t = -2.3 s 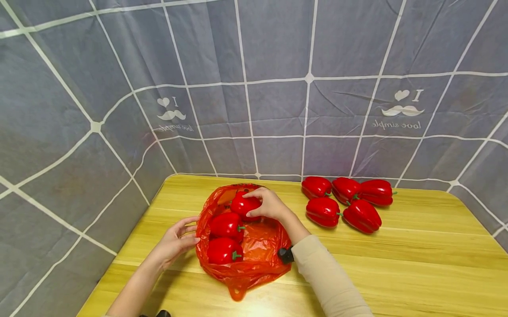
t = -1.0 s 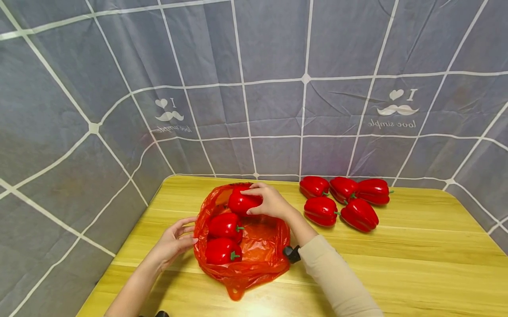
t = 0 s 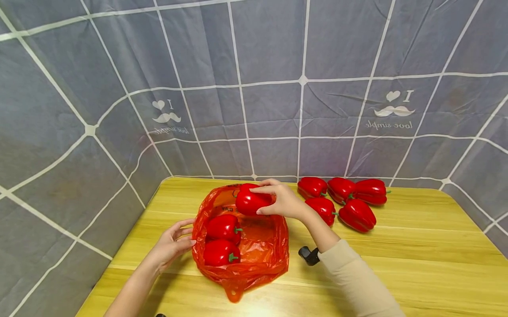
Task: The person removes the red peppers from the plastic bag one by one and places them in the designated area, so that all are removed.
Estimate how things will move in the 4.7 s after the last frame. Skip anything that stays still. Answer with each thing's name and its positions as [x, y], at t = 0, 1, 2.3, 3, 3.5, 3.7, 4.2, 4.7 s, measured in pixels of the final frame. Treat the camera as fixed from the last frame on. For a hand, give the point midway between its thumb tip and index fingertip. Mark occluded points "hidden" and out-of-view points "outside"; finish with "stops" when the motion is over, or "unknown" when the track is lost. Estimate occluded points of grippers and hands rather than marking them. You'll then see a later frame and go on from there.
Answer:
red bell pepper: [253, 200] [276, 203] [328, 202] [354, 199] [376, 200] [384, 204] [393, 208] [398, 213]
right hand: [251, 202] [277, 205] [331, 201] [359, 201] [379, 202] [385, 204] [396, 209] [401, 213]

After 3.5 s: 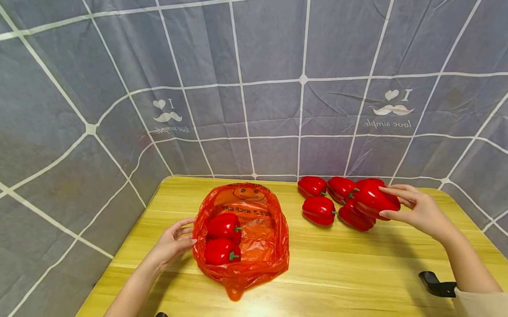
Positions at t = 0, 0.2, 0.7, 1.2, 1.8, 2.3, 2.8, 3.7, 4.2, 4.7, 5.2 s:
red bell pepper: [376, 199] [384, 203] [393, 207] [398, 212] [394, 216] stops
right hand: [379, 201] [385, 203] [396, 208] [401, 212] [396, 215] [394, 214] [391, 213] [389, 206] [364, 198] [320, 207] [276, 214]

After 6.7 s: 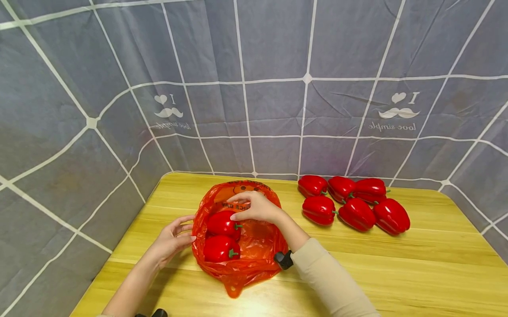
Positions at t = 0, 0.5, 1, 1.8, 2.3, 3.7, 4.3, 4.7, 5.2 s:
red bell pepper: [223, 224] [223, 224] [223, 224] [223, 224] [223, 223] [228, 220] [233, 221] [238, 221] [244, 221]
right hand: [226, 211] [224, 214] [220, 219] [220, 224] [220, 224] [225, 221] [231, 221] [236, 220] [244, 221]

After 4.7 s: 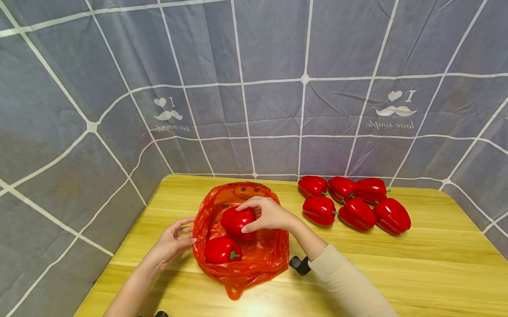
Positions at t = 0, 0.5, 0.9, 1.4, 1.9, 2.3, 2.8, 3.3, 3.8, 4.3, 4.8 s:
red bell pepper: [238, 222] [244, 222] [251, 222] [265, 223] [278, 223] [287, 224] [299, 228] [309, 234] [317, 238] [319, 240] [321, 239]
right hand: [236, 221] [244, 222] [252, 223] [266, 223] [280, 223] [290, 224] [302, 228] [313, 234] [319, 236] [322, 236] [323, 236]

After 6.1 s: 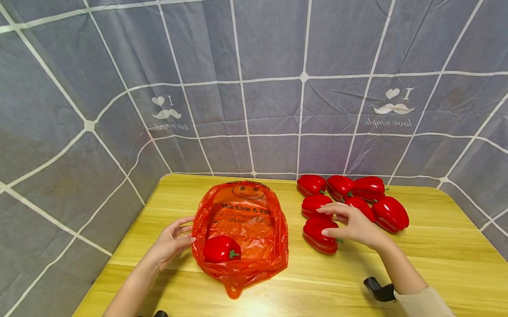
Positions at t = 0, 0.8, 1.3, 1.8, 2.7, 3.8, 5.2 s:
right hand: [319, 222] [295, 221] [273, 224] [251, 231] [214, 249] [213, 254] [216, 250]

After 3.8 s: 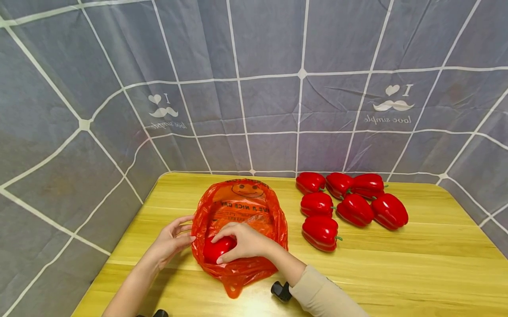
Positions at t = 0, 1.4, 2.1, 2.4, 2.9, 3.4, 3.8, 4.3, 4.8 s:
red bell pepper: [220, 249] [222, 247] [229, 241] [233, 238] [240, 234] [246, 230] [255, 226] [272, 220] [292, 216]
right hand: [212, 253] [215, 249] [223, 243] [228, 240] [236, 235] [243, 230] [253, 226] [270, 219] [293, 215]

